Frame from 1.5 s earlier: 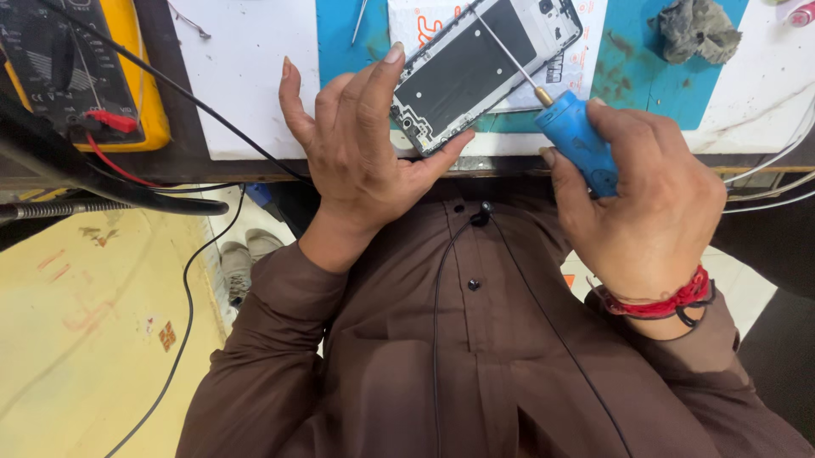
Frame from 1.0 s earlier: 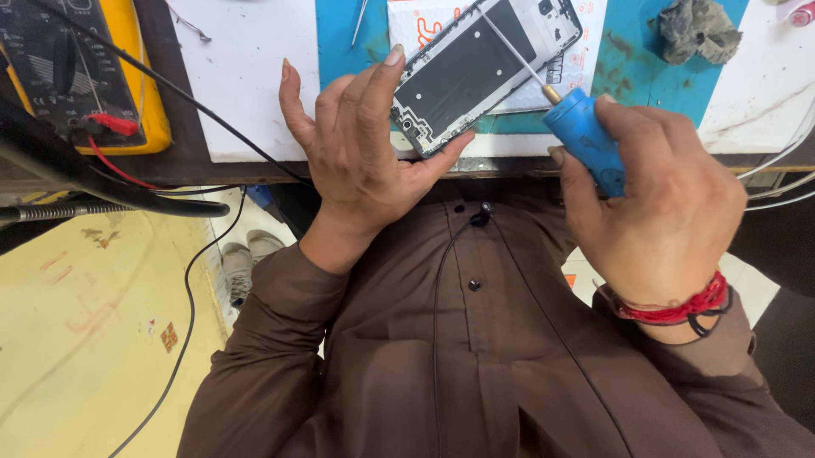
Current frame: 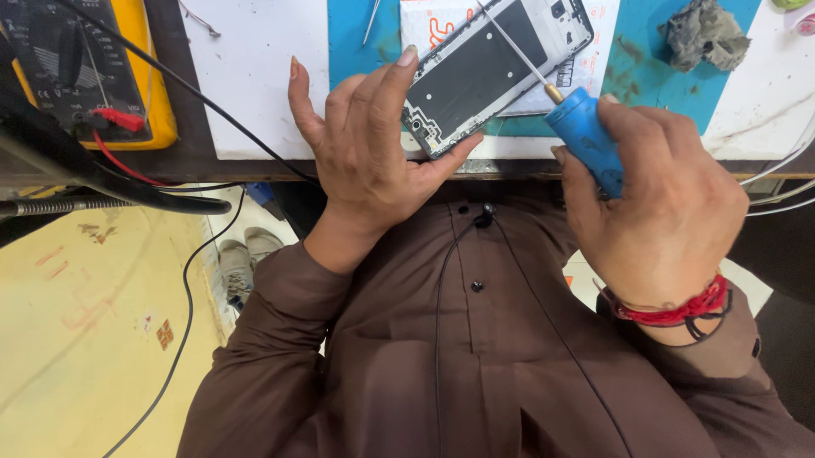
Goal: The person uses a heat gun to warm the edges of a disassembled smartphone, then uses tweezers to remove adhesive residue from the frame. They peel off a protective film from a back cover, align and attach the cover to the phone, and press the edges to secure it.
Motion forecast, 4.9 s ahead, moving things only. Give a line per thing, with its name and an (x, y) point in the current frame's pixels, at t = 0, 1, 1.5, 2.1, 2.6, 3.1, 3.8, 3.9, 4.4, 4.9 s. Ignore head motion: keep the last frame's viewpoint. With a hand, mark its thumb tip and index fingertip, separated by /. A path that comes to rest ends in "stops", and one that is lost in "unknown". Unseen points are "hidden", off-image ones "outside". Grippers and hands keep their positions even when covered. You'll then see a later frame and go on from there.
blue-handled electric tool with metal tip: (586, 136) (544, 165) (513, 195) (522, 202) (516, 196) (528, 191) stops
left hand: (465, 139)/(404, 66) (467, 142)/(400, 71) (474, 150)/(376, 74) (472, 151)/(373, 77) (475, 152)/(375, 69) (475, 152)/(374, 80) (473, 150)/(377, 69) stops
right hand: (574, 156)/(608, 108) (533, 185)/(566, 140) (506, 214)/(527, 170) (510, 218)/(534, 175) (511, 217)/(530, 171) (517, 205)/(546, 164) (513, 205)/(542, 165) stops

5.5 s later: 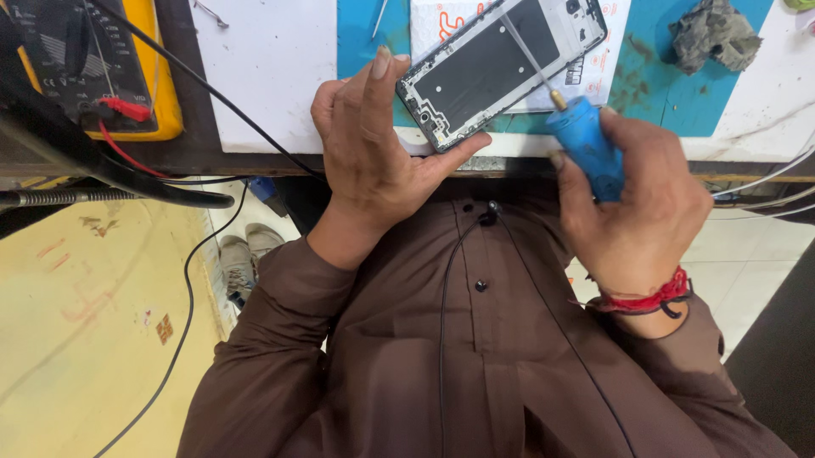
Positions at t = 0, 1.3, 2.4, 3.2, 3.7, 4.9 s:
disassembled smartphone frame: (500, 62) (489, 61) (509, 73) (509, 91) (508, 79) (514, 119)
blue-handled electric tool with metal tip: (586, 144) outside outside stops
left hand: (478, 143)/(386, 54) (521, 122)/outside outside (376, 7)/outside outside (419, 24)/outside
right hand: (563, 150)/(606, 113) outside (625, 71)/(631, 104) (578, 69)/outside (589, 95)/outside (566, 68)/outside

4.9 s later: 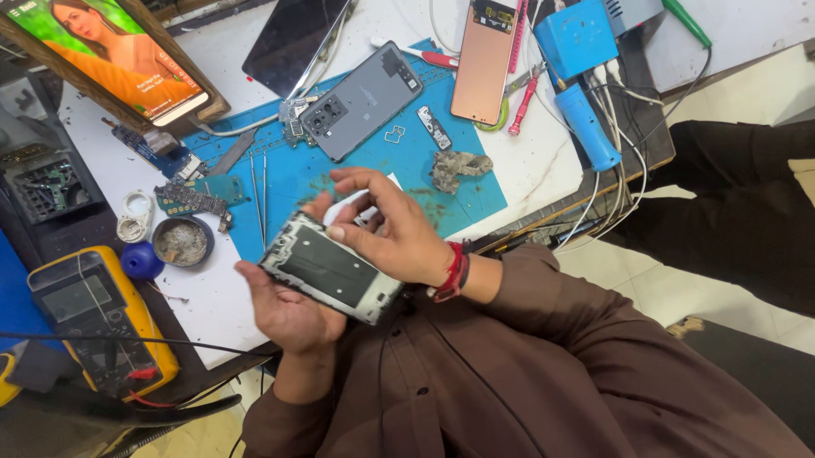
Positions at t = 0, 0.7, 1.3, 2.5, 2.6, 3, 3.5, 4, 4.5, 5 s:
disassembled smartphone frame: (334, 268) (341, 273) (324, 264) (309, 259) (308, 263) (340, 242) (340, 235) (340, 235) (327, 239) (340, 233)
metal tweezers: (259, 197) (259, 197) (259, 197) (259, 197) (259, 197) (259, 197) (259, 197) (313, 277) (362, 219) (342, 240)
left hand: (234, 261)/(304, 206) (245, 264)/(312, 217) (230, 256)/(305, 210) (206, 281)/(275, 214) (210, 289)/(271, 216) (252, 317)/(303, 248) (270, 270)/(250, 262) (281, 290)/(279, 305) (360, 282)/(319, 249) (383, 295)/(328, 252)
right hand: (336, 234)/(339, 189) (326, 217)/(341, 226) (387, 268)/(374, 249) (359, 304)/(349, 234) (357, 313)/(336, 234) (385, 265)/(350, 201) (391, 222)/(410, 224) (340, 266)/(325, 235) (321, 229)/(315, 206) (309, 245)/(298, 234)

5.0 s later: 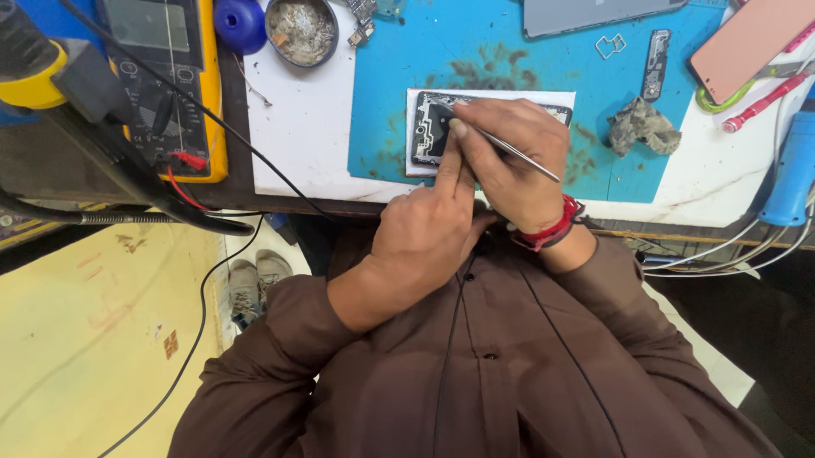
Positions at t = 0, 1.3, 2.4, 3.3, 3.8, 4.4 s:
metal tweezers: (503, 144) (490, 133) (500, 124) (586, 137) (649, 149) (681, 198)
left hand: (489, 224)/(463, 146) (488, 220)/(459, 152) (483, 208)/(461, 154) (495, 221)/(464, 144) (498, 219)/(463, 144) (502, 211)/(470, 136)
right hand: (461, 127)/(462, 108) (451, 117)/(450, 97) (454, 109)/(456, 91) (536, 112)/(541, 109) (598, 122)/(600, 116) (621, 158)/(618, 153)

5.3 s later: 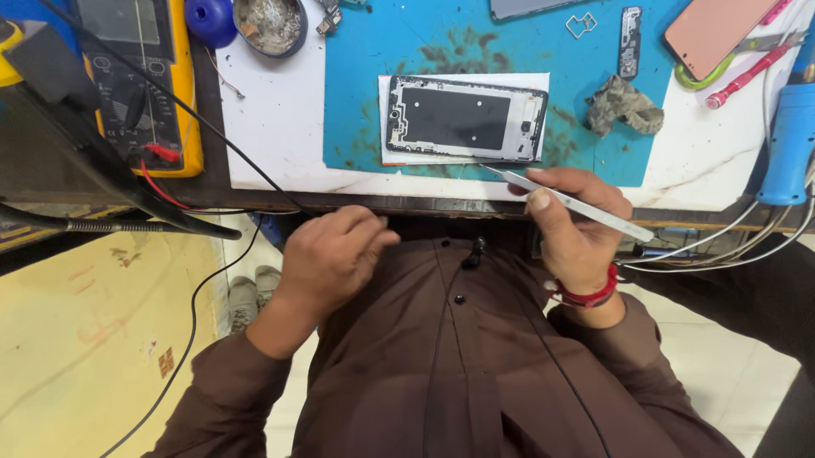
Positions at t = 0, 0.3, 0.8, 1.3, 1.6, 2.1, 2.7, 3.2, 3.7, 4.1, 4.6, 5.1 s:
disassembled smartphone frame: (466, 120) (466, 120) (457, 104) (457, 103) stops
metal tweezers: (569, 202) (496, 150) (458, 109) (458, 107) (460, 108) (456, 113) (456, 124) (458, 130) (462, 136) (460, 137) (459, 130) (464, 137)
left hand: (393, 242)/(374, 233) (389, 188)/(341, 134) (425, 154)/(324, 43) (426, 154)/(324, 26) (426, 155)/(324, 19) (428, 154)/(331, 18) (424, 154)/(332, 24) (426, 152)/(334, 36) (425, 149)/(338, 37) (422, 146)/(340, 36) (423, 148)/(347, 31) (425, 148)/(350, 31)
right hand: (537, 192)/(536, 175) (457, 139)/(463, 118) (422, 93)/(422, 72) (426, 89)/(426, 68) (429, 90)/(429, 71) (423, 95)/(424, 78) (423, 112)/(421, 100) (422, 118)/(419, 107) (422, 124)/(419, 113) (422, 121)/(417, 109) (423, 114)/(420, 103) (422, 127)/(421, 115)

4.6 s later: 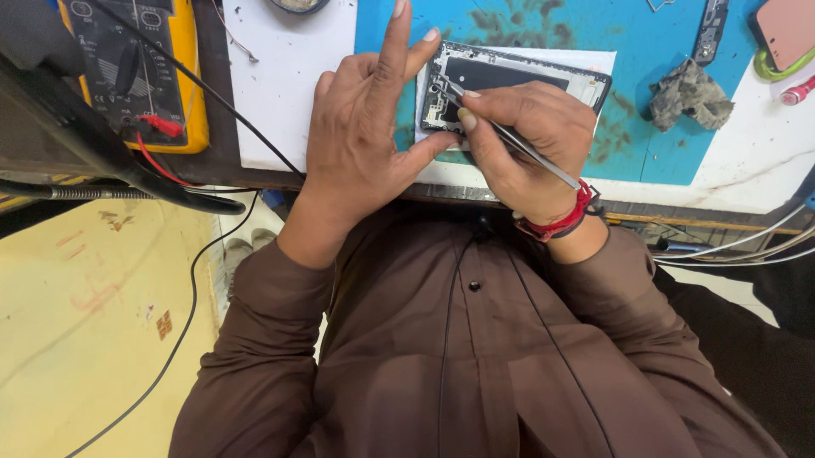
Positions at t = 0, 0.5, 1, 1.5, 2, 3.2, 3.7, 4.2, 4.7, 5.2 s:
metal tweezers: (509, 135) (514, 144) (520, 146) (530, 130) (516, 132) (498, 161) (497, 154) (502, 148) (503, 163) (490, 170)
left hand: (459, 146)/(395, 9) (460, 145)/(398, 8) (462, 150)/(392, 8) (442, 131)/(419, 81) (367, 82)/(344, 82) (448, 143)/(390, 33) (443, 146)/(393, 33) (451, 146)/(393, 32) (444, 144)/(393, 33) (440, 146)/(399, 36)
right hand: (468, 111)/(468, 99) (466, 126)/(467, 113) (468, 132)/(468, 121) (479, 120)/(482, 106) (478, 125)/(489, 95) (464, 139)/(459, 126) (465, 136)/(461, 124) (465, 131)/(463, 115) (462, 135)/(460, 125) (461, 151)/(457, 140)

